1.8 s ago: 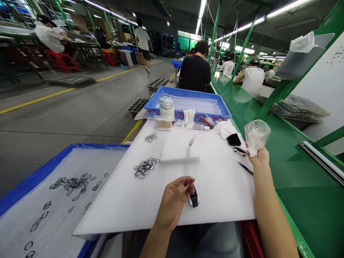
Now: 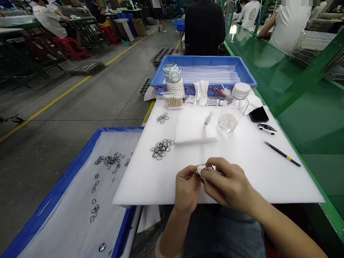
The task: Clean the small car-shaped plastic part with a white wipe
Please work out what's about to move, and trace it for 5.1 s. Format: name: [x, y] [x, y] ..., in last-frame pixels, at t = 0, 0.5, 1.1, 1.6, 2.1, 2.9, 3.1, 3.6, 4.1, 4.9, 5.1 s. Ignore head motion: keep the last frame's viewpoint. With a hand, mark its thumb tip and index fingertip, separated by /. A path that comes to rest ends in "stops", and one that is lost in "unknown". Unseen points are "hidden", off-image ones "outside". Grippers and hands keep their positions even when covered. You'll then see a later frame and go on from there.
white wipe cloth: [202, 169] [209, 168] [251, 166] [249, 172] [240, 173] [226, 174] [226, 173] [222, 182] [241, 169] stops
black and white car-shaped part: [213, 178] [213, 178] [213, 178] [213, 178] [213, 178] [213, 174] [213, 174] [213, 179] [213, 179] [213, 176] [220, 174]
tiny black-rimmed window piece: [200, 172] [201, 173] [202, 173] [197, 178] [215, 179] hidden hidden hidden hidden hidden hidden
left hand: [204, 172]/[202, 169] [205, 174]/[201, 169] [203, 174]/[201, 169] [196, 180]/[194, 175] [212, 181]/[217, 177] [211, 177]/[211, 169] [211, 177]/[212, 169] [214, 183]/[214, 168] [214, 183]/[213, 170] [210, 181]/[206, 164] [196, 170]/[199, 166]
right hand: [209, 177]/[203, 176] [215, 173]/[210, 170] [248, 163]/[243, 162] [261, 164]/[261, 174] unknown

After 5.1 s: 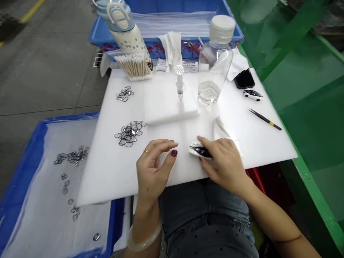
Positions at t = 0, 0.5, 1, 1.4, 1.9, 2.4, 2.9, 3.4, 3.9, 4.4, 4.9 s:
black and white car-shaped part: [200, 151] [261, 161] outside outside outside outside outside outside hidden hidden hidden
black and white car-shaped part: [253, 95] [253, 95] [247, 96] [191, 149] [200, 153] [198, 155] [199, 157] [196, 157] [196, 149] stops
black tweezers with yellow band: [266, 120] [266, 120] [266, 120] [266, 120] [259, 111] [235, 92] [233, 96] [229, 103] stops
clear syringe with orange tip: [180, 82] [180, 82] [180, 82] [180, 82] [180, 82] [180, 82] [180, 82] [191, 81] [235, 133] [225, 132] [224, 135]
left hand: [175, 149]/[178, 145] [178, 152]/[182, 152] [187, 153]/[189, 149] [189, 153]/[187, 141] [199, 167]/[203, 148] [198, 165]/[201, 146] [198, 166]/[198, 147] [194, 164]/[196, 147] [197, 153]/[197, 146] stops
right hand: [210, 152]/[207, 135] [306, 134]/[313, 127] [244, 106]/[244, 89] [225, 136]/[215, 130] [261, 113]/[259, 113] [239, 96]/[235, 94] [219, 101]/[217, 91] [174, 87]/[177, 95] unknown

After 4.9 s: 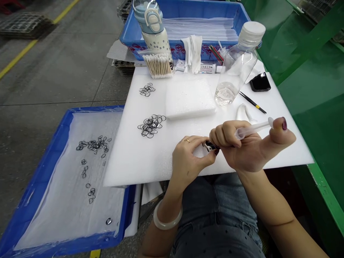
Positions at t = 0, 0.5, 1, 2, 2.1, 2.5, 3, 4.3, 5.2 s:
white wipe cloth: [243, 114] [243, 114] [243, 114] [243, 114] [243, 114] [243, 114] [243, 114] [243, 114] [267, 143]
black and white car-shaped part: [210, 146] [210, 147] [210, 146] [213, 151] [212, 151] [213, 155] [214, 151] stops
black tweezers with yellow band: [253, 102] [253, 102] [253, 102] [253, 102] [253, 102] [253, 102] [249, 95] [260, 98] [256, 102]
clear syringe with orange tip: [248, 130] [248, 132] [249, 135] [216, 92] [214, 89] [204, 77] stops
left hand: [213, 149]/[213, 144] [214, 149]/[214, 145] [213, 150]/[214, 143] [215, 156]/[213, 143] [215, 157]/[213, 143] [213, 162]/[214, 145] [218, 164]/[212, 140] [172, 143]/[181, 142] [211, 154]/[212, 149]
right hand: [295, 107]/[243, 146] [293, 110]/[243, 148] [302, 116]/[241, 149] unknown

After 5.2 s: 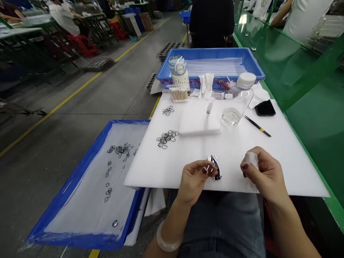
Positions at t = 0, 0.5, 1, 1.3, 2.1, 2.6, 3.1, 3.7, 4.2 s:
white wipe cloth: [250, 162] [214, 175] [235, 169] [213, 170] [240, 168] [229, 166] [227, 172] [230, 168] [228, 171]
left hand: [210, 168]/[212, 165] [209, 169]/[209, 166] [209, 169]/[208, 166] [211, 170]/[209, 167] [212, 171]/[211, 167] [207, 173]/[207, 167] [212, 173]/[214, 169] [216, 172]/[218, 169] [212, 171]/[213, 164]
right hand: [239, 162]/[244, 164] [217, 175]/[209, 173] [236, 169]/[231, 165] [219, 175]/[212, 170] [243, 171]/[237, 166] [233, 166]/[227, 165] [226, 170]/[220, 170] [228, 166]/[225, 166] [222, 167]/[222, 169]

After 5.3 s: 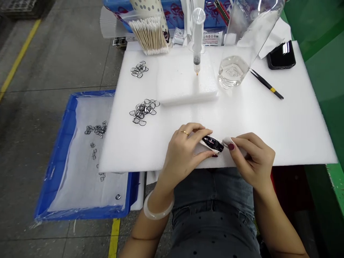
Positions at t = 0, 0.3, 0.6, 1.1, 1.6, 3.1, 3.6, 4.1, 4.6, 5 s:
white wipe cloth: [228, 142] [223, 148] [223, 144] [241, 120] stops
black and white car-shaped part: [212, 144] [209, 143] [207, 143] [210, 142] [210, 138] stops
left hand: [214, 150]/[212, 132] [209, 146]/[207, 133] [210, 145]/[207, 134] [213, 147]/[208, 134] [211, 144]/[208, 133] [207, 145]/[209, 135] [207, 143]/[208, 136] [207, 143]/[207, 136] [208, 147]/[208, 137] [207, 146]/[207, 136]
right hand: [230, 145]/[226, 142] [224, 151]/[220, 147] [222, 147]/[217, 142] [244, 123]/[243, 110] [220, 140]/[217, 139] [220, 151]/[216, 143] [226, 149]/[222, 144] [221, 148]/[216, 142] [219, 149]/[216, 145] [223, 149]/[216, 142]

